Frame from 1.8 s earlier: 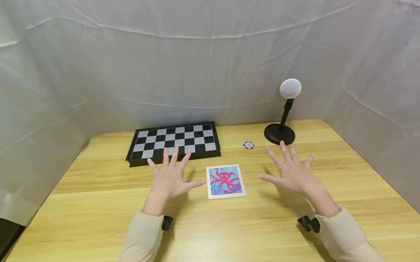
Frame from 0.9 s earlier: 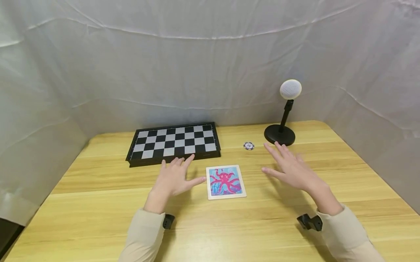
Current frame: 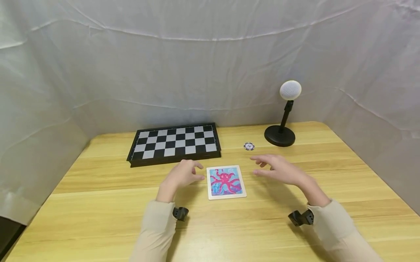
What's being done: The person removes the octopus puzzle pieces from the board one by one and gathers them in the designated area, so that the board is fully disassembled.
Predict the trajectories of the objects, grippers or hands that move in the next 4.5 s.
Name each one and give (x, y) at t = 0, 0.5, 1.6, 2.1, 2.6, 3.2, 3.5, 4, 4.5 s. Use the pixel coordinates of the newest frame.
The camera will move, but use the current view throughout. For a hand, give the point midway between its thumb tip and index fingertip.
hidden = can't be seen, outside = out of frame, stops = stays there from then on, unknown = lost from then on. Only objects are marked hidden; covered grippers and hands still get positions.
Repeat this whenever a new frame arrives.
right hand: (252, 165) (246, 168) (223, 171) (218, 173) (217, 174) (217, 175) (217, 174) (217, 172) (219, 170)

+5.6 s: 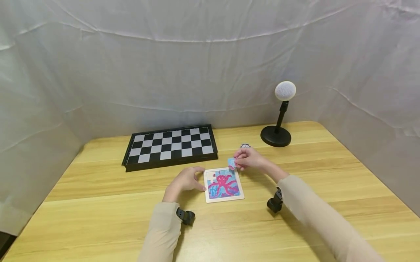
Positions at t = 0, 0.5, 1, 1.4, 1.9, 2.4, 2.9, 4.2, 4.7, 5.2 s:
blue corner puzzle piece with pink tentacle tip: (232, 163) (245, 165) stops
right hand: (236, 160) (249, 163) (248, 163) (246, 164) (235, 163) (221, 170) (217, 175) (216, 175) (217, 175) (218, 169)

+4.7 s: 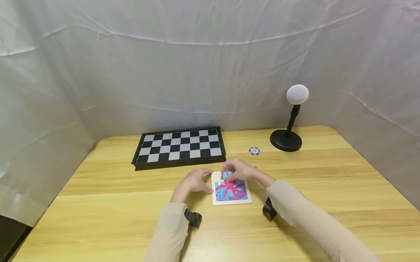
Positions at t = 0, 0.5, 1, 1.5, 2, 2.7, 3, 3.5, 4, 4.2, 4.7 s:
light blue edge puzzle piece: (228, 175) (227, 171) (234, 167) (245, 162) (261, 159) (268, 168) stops
right hand: (225, 177) (226, 171) (234, 166) (247, 160) (265, 157) (273, 166) (273, 166) (269, 163) (250, 170) (244, 174) (238, 179)

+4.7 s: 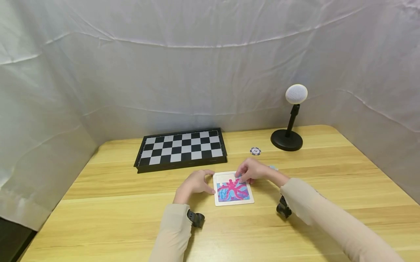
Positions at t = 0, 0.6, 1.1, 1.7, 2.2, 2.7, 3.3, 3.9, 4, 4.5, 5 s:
blue corner puzzle piece with pink curve: (240, 178) (241, 178) (241, 176) (240, 172) (256, 165) (282, 164) (286, 168) stops
right hand: (239, 180) (240, 181) (239, 180) (241, 172) (258, 163) (283, 162) (288, 167) (282, 164) (278, 163) (255, 167) (229, 182)

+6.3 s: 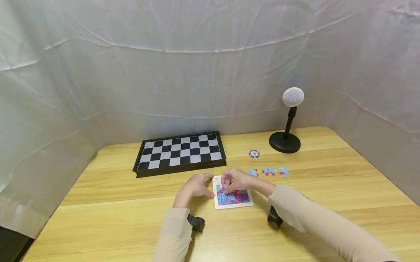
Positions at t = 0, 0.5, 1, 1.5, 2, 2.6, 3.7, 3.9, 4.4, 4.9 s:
puzzle piece with pink tentacle stripe: (222, 191) (223, 190) (222, 188) (229, 180) (248, 176) (258, 182) stops
right hand: (225, 188) (226, 186) (225, 186) (232, 176) (251, 173) (261, 179) (249, 175) (244, 176) (233, 185) (233, 188)

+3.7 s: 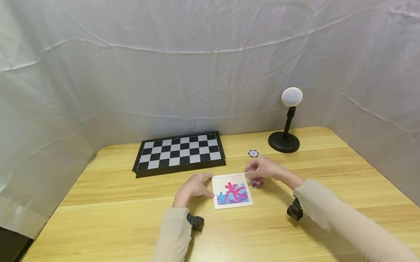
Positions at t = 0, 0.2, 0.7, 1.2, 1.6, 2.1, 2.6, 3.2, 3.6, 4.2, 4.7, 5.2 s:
pink octopus body puzzle piece: (232, 189) (232, 189) (232, 189) (232, 188) (231, 187) (233, 184) (241, 180) (262, 174) (273, 176) (274, 182) stops
right hand: (248, 175) (243, 176) (232, 185) (233, 188) (232, 186) (232, 181) (242, 174) (264, 170) (275, 172) (276, 179) (276, 180) (272, 173)

